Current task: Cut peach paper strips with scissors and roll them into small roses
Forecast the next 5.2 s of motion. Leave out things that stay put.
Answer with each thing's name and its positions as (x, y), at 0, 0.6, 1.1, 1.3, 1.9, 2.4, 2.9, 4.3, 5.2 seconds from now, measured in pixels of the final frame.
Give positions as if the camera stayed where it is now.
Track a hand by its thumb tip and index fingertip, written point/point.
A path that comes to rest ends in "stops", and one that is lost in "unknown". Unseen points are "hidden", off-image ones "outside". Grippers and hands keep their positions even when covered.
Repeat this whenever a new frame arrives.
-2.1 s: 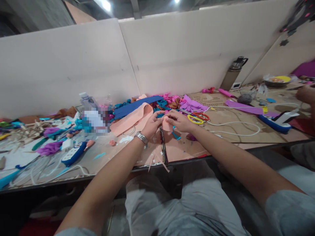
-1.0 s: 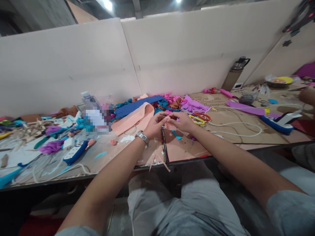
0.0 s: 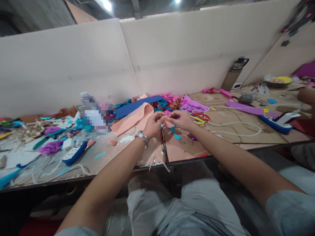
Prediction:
small peach paper strip: (168, 121) (165, 118) (168, 119) (167, 119) (168, 117) (167, 119) (167, 119) (167, 115) (167, 114)
left hand: (168, 117)/(166, 115) (162, 114)/(160, 112) (166, 117)/(165, 115) (165, 117)/(165, 115) (166, 116)/(164, 115) (170, 120)/(168, 117) (170, 120)/(168, 116) (165, 116)/(161, 116) (165, 115)/(162, 116)
right hand: (167, 119)/(169, 119) (167, 122)/(166, 115) (167, 119)/(167, 118) (169, 119)/(168, 119) (167, 119)/(168, 117) (167, 118)/(168, 118) (168, 117)/(170, 117) (170, 113)/(170, 115) (168, 116)/(174, 117)

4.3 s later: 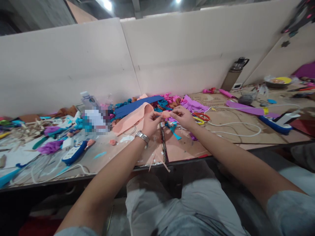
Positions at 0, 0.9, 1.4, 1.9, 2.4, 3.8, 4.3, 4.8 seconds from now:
small peach paper strip: (167, 115) (167, 114) (168, 117) (167, 118) (167, 119) (169, 120) stops
left hand: (165, 116)/(161, 116) (165, 115)/(162, 116) (167, 117)/(165, 118) (170, 121)/(168, 116) (169, 121)/(166, 115) (168, 117)/(166, 116) (168, 119)/(166, 114) (170, 120)/(167, 113)
right hand: (170, 113)/(170, 115) (168, 116)/(174, 117) (167, 118)/(169, 114) (168, 117)/(169, 117) (166, 118)/(170, 118) (168, 116)/(170, 115) (169, 115)/(170, 115) (167, 118)/(168, 118)

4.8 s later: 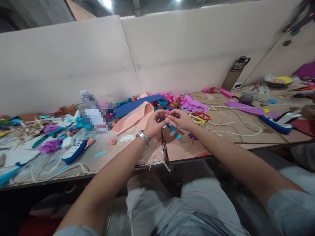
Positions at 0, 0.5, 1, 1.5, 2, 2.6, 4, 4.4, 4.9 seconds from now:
small peach paper strip: (170, 121) (171, 122) (167, 115) stops
left hand: (171, 120)/(168, 113) (170, 119)/(168, 116) (164, 114)/(165, 112) stops
right hand: (167, 117)/(169, 117) (167, 116)/(168, 116) (174, 109)/(174, 112) (168, 118)/(167, 116) (168, 117)/(169, 116) (168, 116)/(173, 118) (172, 113)/(171, 114) (175, 107)/(174, 110) (172, 113)/(172, 115)

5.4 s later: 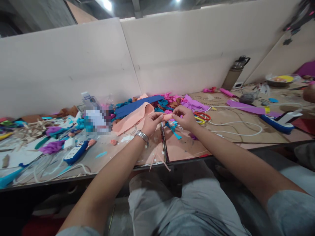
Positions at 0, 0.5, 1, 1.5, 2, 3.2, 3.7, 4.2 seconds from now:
left hand: (164, 115)/(165, 115) (164, 114)/(164, 114) (164, 115)/(164, 113) (165, 116)/(165, 114) (169, 120)/(167, 113) (170, 121)/(166, 120) (169, 120)/(166, 117) (168, 119)/(168, 117)
right hand: (173, 115)/(174, 116) (173, 112)/(174, 114) (172, 114)/(171, 115) (172, 112)/(173, 112) (167, 118)/(168, 118) stops

